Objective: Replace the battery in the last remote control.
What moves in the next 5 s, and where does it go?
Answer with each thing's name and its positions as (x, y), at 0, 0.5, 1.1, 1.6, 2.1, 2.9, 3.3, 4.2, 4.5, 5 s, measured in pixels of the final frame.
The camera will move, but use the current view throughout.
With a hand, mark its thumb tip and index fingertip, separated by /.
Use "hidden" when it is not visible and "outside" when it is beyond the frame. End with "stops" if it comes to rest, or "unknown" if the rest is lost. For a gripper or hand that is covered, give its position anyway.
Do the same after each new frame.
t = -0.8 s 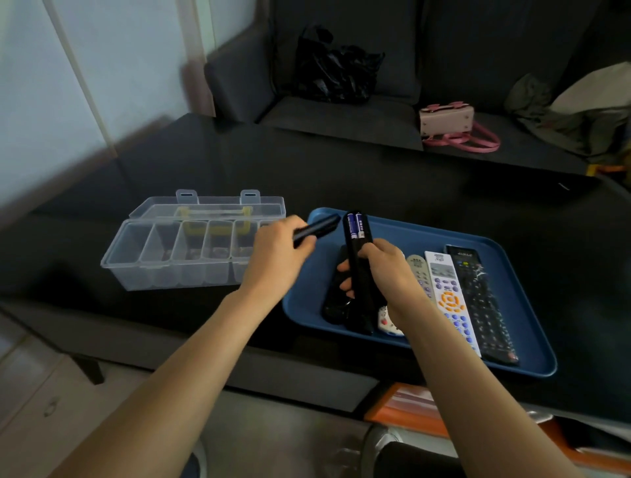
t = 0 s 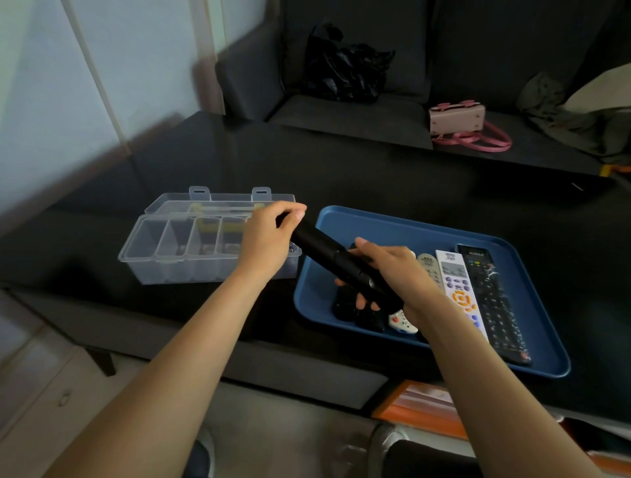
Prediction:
black remote control: (345, 264) (341, 260) (342, 259) (342, 260) (338, 257) (340, 260) (332, 252) (334, 251) (335, 250) (331, 247)
black battery cover: (308, 237) (304, 231) (309, 233) (315, 235) (314, 229) (315, 231) (306, 224) (311, 226) (309, 223) (309, 220)
left hand: (298, 207)/(307, 202) (318, 221)/(307, 204) (326, 228)/(308, 211) (327, 226)/(317, 209) (325, 223)/(314, 211) (328, 224)/(315, 215) (326, 224)/(301, 207) (328, 219)/(304, 214) (309, 209)/(302, 208) (309, 204)/(305, 198)
right hand: (354, 237)/(338, 256) (350, 233)/(337, 256) (357, 233)/(333, 251) (358, 234)/(332, 248) (340, 245)/(325, 244) (345, 230)/(326, 252) (343, 245)/(316, 243) (340, 239)/(323, 246) (338, 231)/(324, 251) (331, 241)/(326, 264)

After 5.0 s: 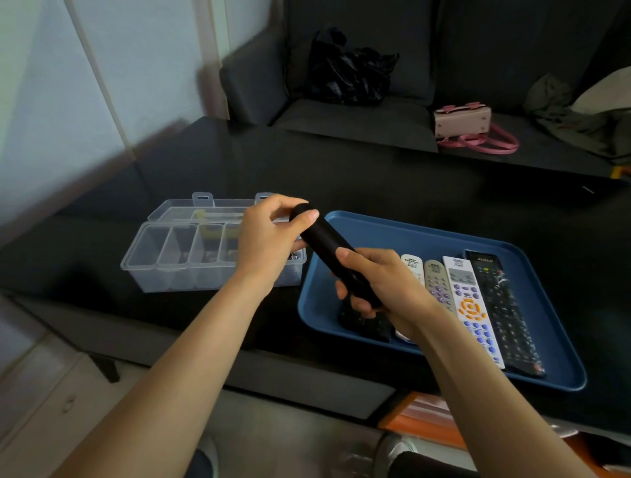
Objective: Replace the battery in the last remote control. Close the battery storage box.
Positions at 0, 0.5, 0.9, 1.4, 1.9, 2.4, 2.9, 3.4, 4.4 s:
black remote control: (336, 254) (347, 260) (340, 253) (323, 271) (328, 273) (320, 289) stops
left hand: (313, 211)/(309, 204) (330, 222)/(314, 198) (320, 215)/(310, 184) (300, 253)/(294, 214) (298, 257)/(289, 220) (261, 231)/(253, 199) (219, 181)/(207, 128) (199, 270)/(212, 225) (190, 277)/(234, 238)
right hand: (336, 249)/(331, 272) (364, 233)/(345, 266) (349, 247)/(324, 244) (308, 268)/(327, 265) (323, 280)/(339, 263) (287, 208)/(288, 220) (298, 194)/(297, 188) (274, 264)/(258, 223) (265, 293)/(260, 227)

